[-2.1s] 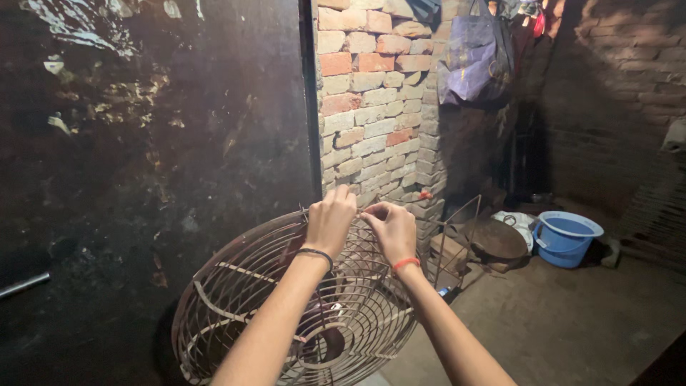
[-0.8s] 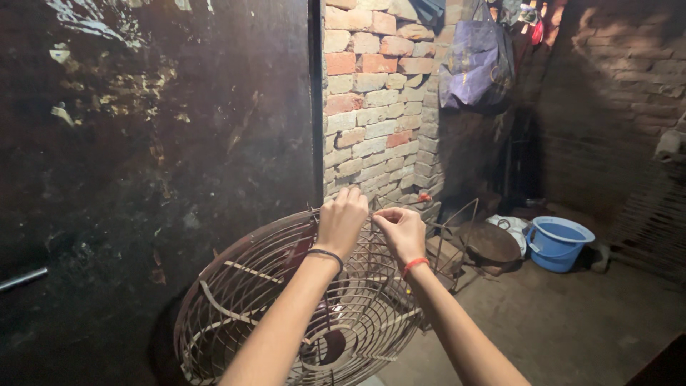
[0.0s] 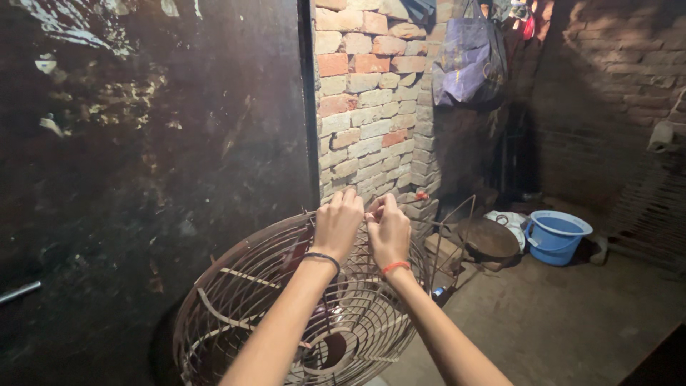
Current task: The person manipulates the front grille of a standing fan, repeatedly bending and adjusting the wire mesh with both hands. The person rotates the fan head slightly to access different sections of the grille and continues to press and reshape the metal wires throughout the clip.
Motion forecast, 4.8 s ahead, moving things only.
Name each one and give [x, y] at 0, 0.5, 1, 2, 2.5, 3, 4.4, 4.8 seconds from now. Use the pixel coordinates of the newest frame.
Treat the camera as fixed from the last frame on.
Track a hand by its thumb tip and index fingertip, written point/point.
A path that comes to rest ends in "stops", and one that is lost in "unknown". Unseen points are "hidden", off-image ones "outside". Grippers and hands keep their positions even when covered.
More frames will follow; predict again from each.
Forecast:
right hand: [368, 213]/[376, 208] [372, 221]/[376, 214] [371, 222]/[373, 220] [367, 216]/[377, 217] [379, 202]/[373, 200] [364, 206]/[364, 215] [379, 221]/[363, 208] [374, 218]/[364, 208]

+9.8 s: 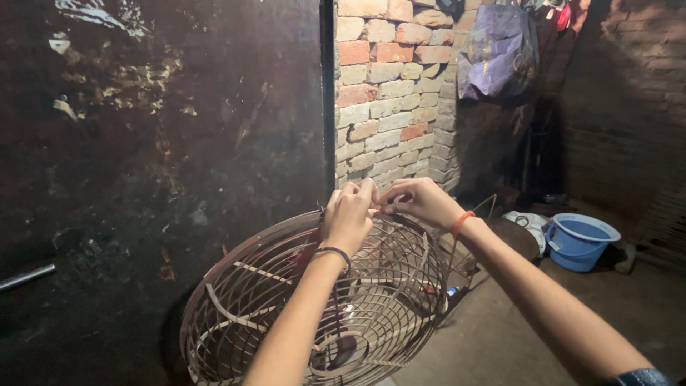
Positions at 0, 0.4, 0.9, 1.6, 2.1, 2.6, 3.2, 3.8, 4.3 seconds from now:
right hand: [387, 212]/[382, 203] [386, 208]/[382, 203] [387, 203]/[384, 198] [397, 211]/[386, 204] [392, 216]/[382, 208] [397, 213]/[387, 203] [393, 214]/[383, 204] [389, 223]/[383, 206] [384, 211]/[403, 221]

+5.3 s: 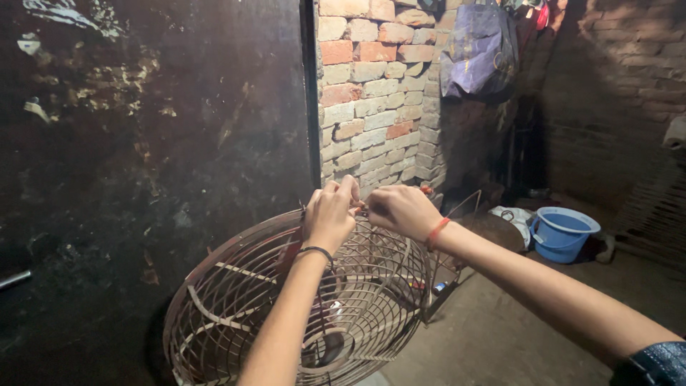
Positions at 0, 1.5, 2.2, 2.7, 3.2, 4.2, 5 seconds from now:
left hand: [357, 211]/[352, 196] [353, 211]/[354, 195] [357, 212]/[353, 194] [356, 212]/[354, 193] [362, 219]/[357, 191] [362, 214]/[359, 180] [366, 207]/[363, 175]
right hand: [370, 216]/[374, 207] [370, 208]/[362, 201] [370, 212]/[364, 205] [372, 212]/[366, 208] [376, 209]/[373, 208] [376, 212]/[373, 206] [370, 203]/[372, 200]

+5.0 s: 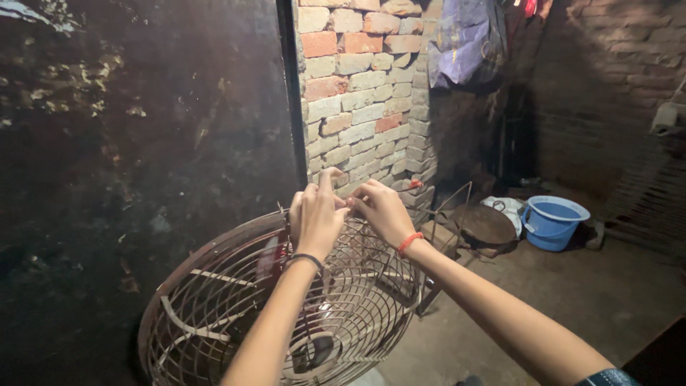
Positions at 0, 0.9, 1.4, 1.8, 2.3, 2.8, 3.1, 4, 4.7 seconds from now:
left hand: [345, 206]/[341, 173] [337, 204]/[336, 185] [334, 201]/[328, 177] [336, 200]/[325, 177] [337, 208]/[332, 176] [341, 212]/[335, 178] [333, 215]/[339, 179] [336, 212]/[334, 170] [334, 212]/[338, 151]
right hand: [349, 201]/[353, 199] [353, 211]/[352, 202] [353, 209]/[349, 201] [348, 208]/[347, 203] [362, 208]/[366, 211] [357, 212]/[352, 207] [354, 215]/[345, 204] [364, 212]/[353, 205] [360, 214]/[350, 205]

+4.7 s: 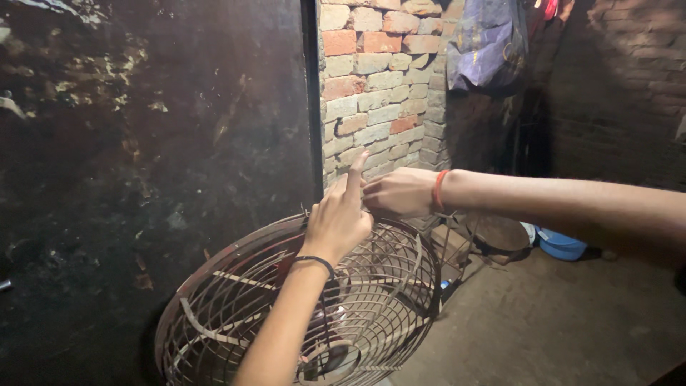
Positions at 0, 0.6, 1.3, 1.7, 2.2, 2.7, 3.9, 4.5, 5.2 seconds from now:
left hand: [355, 211]/[362, 149] [357, 209]/[362, 156] [356, 206]/[362, 160] [360, 208]/[364, 163] [356, 208]/[361, 161] [363, 203]/[363, 159] [361, 203]/[365, 163] [359, 201]/[361, 163] [377, 207]/[386, 183]
right hand: [381, 214]/[371, 205] [379, 205]/[394, 205] [382, 214]/[367, 206] [389, 214]/[377, 208] [382, 211]/[371, 209] [377, 215]/[374, 204] [377, 211]/[372, 211] [374, 200]/[373, 204] [372, 198]/[380, 201]

